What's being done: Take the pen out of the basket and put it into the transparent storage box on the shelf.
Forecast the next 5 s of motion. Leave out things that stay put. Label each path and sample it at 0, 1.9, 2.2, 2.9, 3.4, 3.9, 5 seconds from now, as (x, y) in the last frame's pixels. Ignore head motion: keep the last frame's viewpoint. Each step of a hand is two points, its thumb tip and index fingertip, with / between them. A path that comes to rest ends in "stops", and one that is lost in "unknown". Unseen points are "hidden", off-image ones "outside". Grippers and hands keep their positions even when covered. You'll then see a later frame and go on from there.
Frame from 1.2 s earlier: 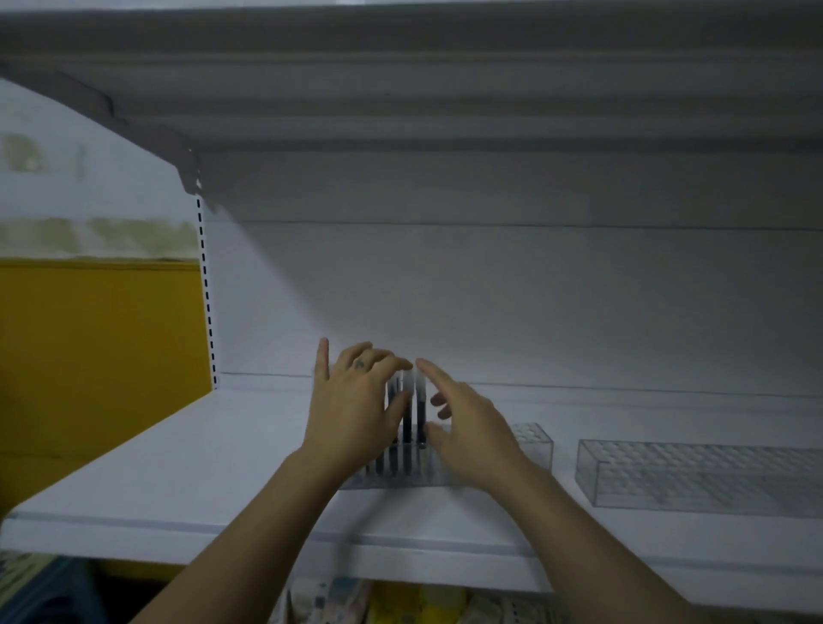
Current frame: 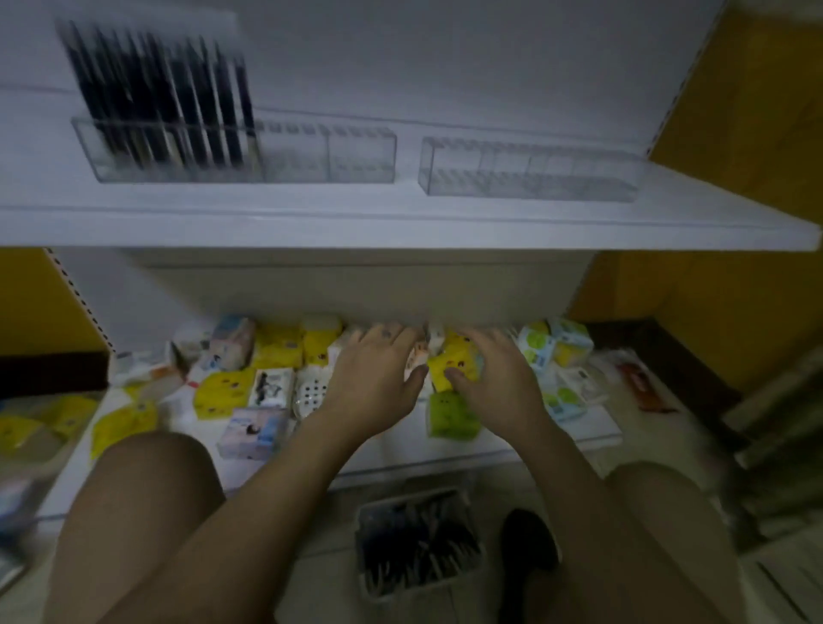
black pen with clear cap: hidden hidden hidden hidden (408, 434) (402, 311) (273, 69)
black pen with clear cap: hidden hidden hidden (479, 511) (455, 427) (425, 311) (304, 90)
left hand: (427, 363)/(424, 336) (402, 578)/(390, 586) (401, 582)/(389, 589) (383, 535)/(390, 542) (399, 446)/(411, 450) (394, 307)/(411, 306) outside
right hand: (446, 364)/(456, 323) (460, 555)/(471, 565) (456, 557)/(471, 564) (472, 507)/(489, 517) (468, 450)/(459, 455) (433, 320)/(418, 323) outside

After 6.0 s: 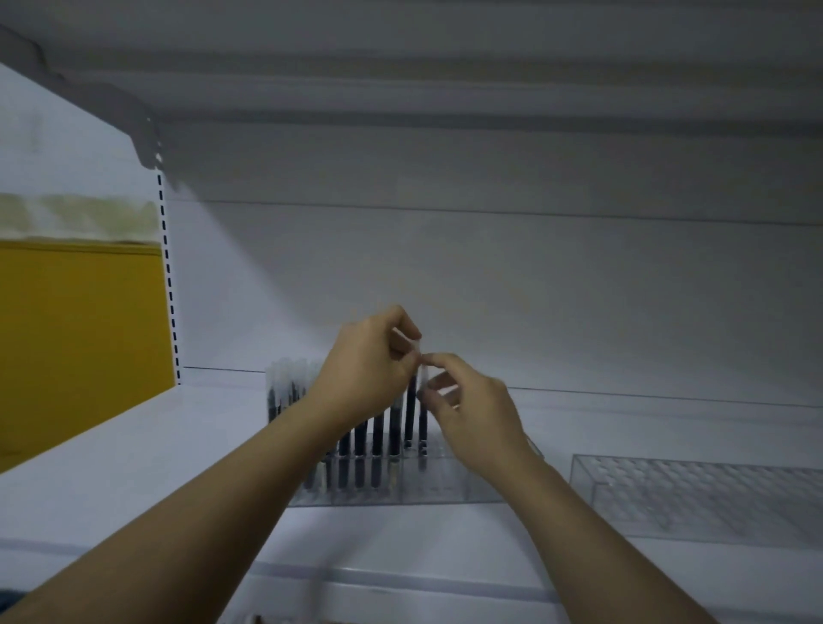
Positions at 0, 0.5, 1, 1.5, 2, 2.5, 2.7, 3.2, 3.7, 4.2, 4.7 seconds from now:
black pen with clear cap: (423, 414) (424, 410) (418, 396) stops
left hand: (418, 343)/(419, 335) (417, 359)/(416, 343) (488, 495)/(490, 438) outside outside outside outside outside outside outside outside
right hand: (421, 383)/(419, 348) (430, 412)/(420, 341) (506, 497)/(506, 423) outside outside outside outside outside outside outside outside

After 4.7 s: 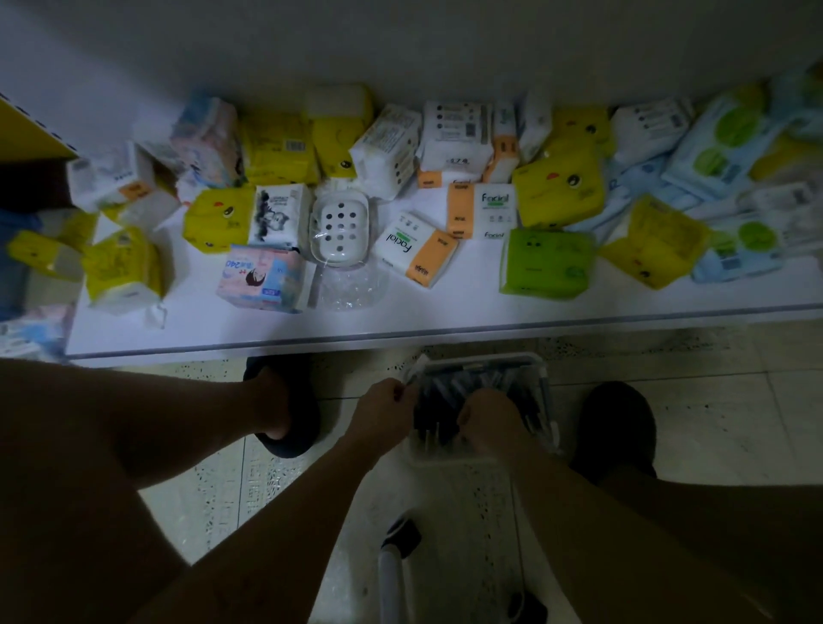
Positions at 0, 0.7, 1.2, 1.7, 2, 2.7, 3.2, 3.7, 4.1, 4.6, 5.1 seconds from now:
black pen with clear cap: (413, 374) (421, 236) hidden hidden hidden hidden hidden hidden hidden hidden hidden
left hand: (416, 385)/(418, 399) (439, 236)/(455, 266) unknown
right hand: (467, 423)/(467, 427) (450, 309)/(457, 290) unknown

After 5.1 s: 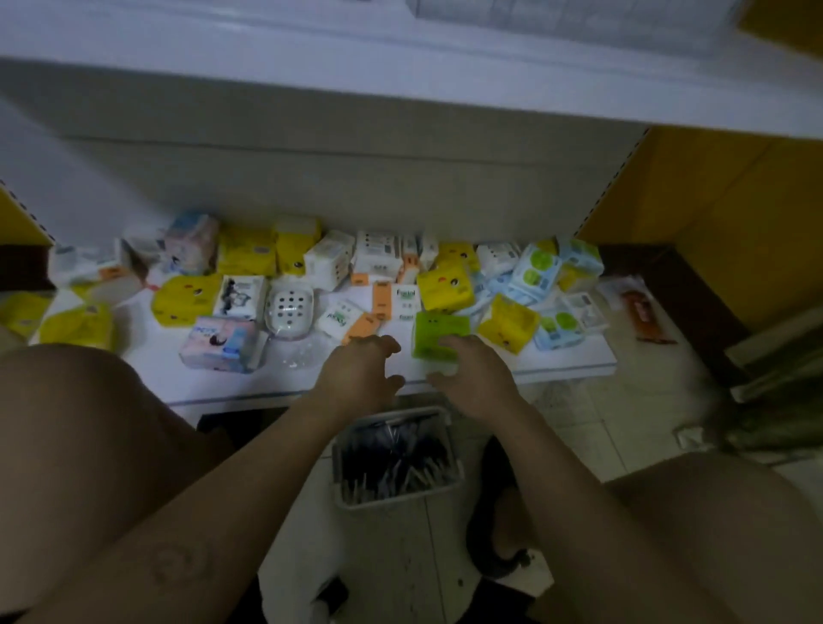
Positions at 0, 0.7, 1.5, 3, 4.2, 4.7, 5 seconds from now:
black pen with clear cap: hidden hidden hidden (426, 252) outside outside outside
black pen with clear cap: hidden hidden hidden (450, 227) outside outside outside
left hand: (405, 376)/(399, 343) (380, 479)/(372, 486) (368, 473)/(365, 488) (404, 276)/(422, 286) outside unknown
right hand: (425, 374)/(438, 337) (408, 467)/(408, 462) (402, 485)/(405, 469) (459, 247)/(436, 249) outside outside outside

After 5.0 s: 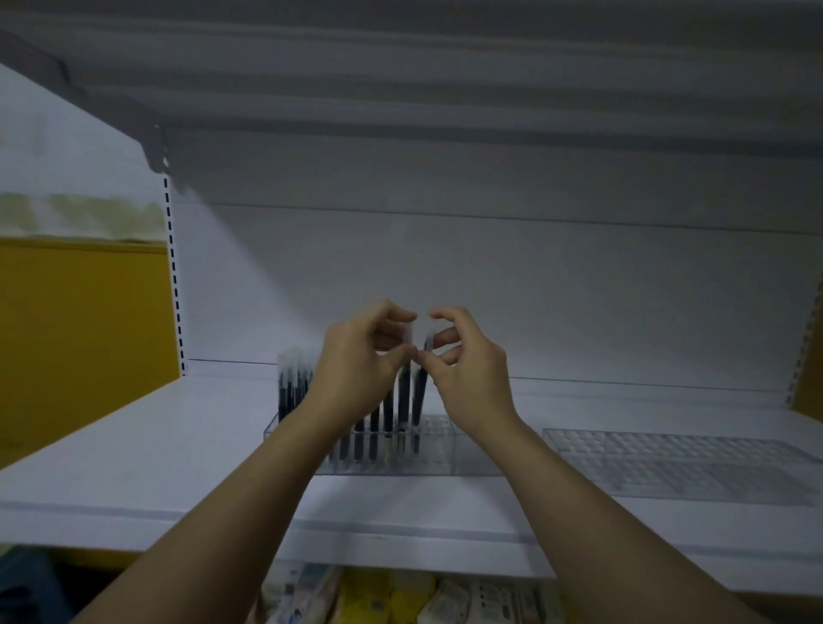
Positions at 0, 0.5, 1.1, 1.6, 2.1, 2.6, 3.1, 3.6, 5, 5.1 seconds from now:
black pen with clear cap: (404, 382) (401, 399) (403, 406) hidden hidden hidden hidden hidden hidden hidden
black pen with clear cap: (420, 383) (418, 403) stops
left hand: (415, 345)/(416, 320) (398, 353)/(397, 333) (414, 374)/(416, 342) (469, 464)/(467, 432) outside outside outside outside outside outside
right hand: (414, 344)/(428, 310) (423, 397)/(413, 346) (431, 425)/(425, 343) (504, 483)/(516, 405) outside outside outside outside outside outside

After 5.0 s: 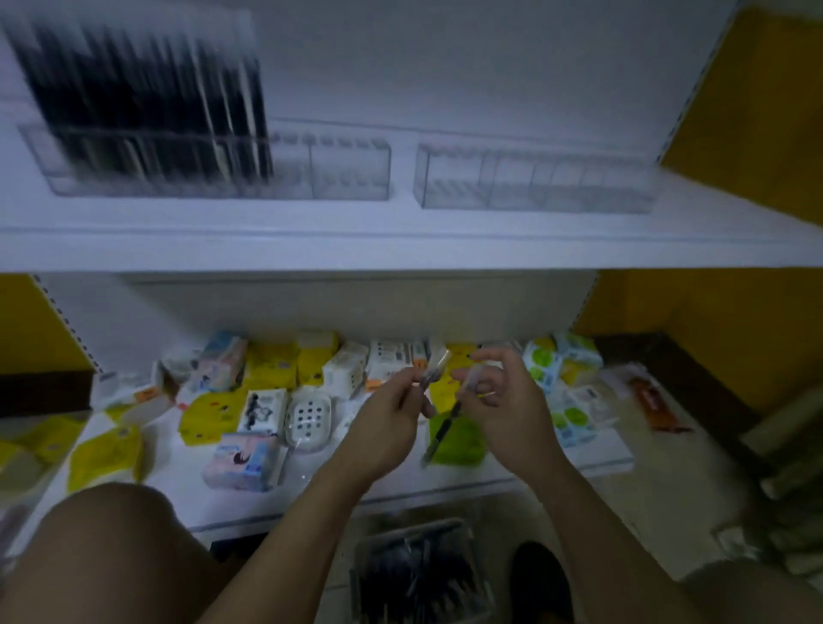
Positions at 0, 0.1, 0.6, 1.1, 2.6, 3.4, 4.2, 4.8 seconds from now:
black pen with clear cap: (431, 373) (430, 349) (353, 149) (223, 24) (275, 82) (282, 60) hidden hidden
black pen with clear cap: (449, 419) (447, 401) (401, 232) (330, 87) (292, 77) (301, 61) hidden hidden
left hand: (418, 381)/(434, 392) (430, 352)/(442, 374) (367, 152)/(388, 85) outside (285, 15)/(277, 3) (457, 197)/(462, 156) (428, 513)/(422, 485) (417, 595)/(405, 599)
right hand: (461, 388)/(467, 365) (463, 367)/(457, 339) (393, 179)/(399, 121) (329, 33)/outside (303, 51)/outside (475, 205)/(477, 134) (464, 530)/(461, 491) (456, 599)/(463, 609)

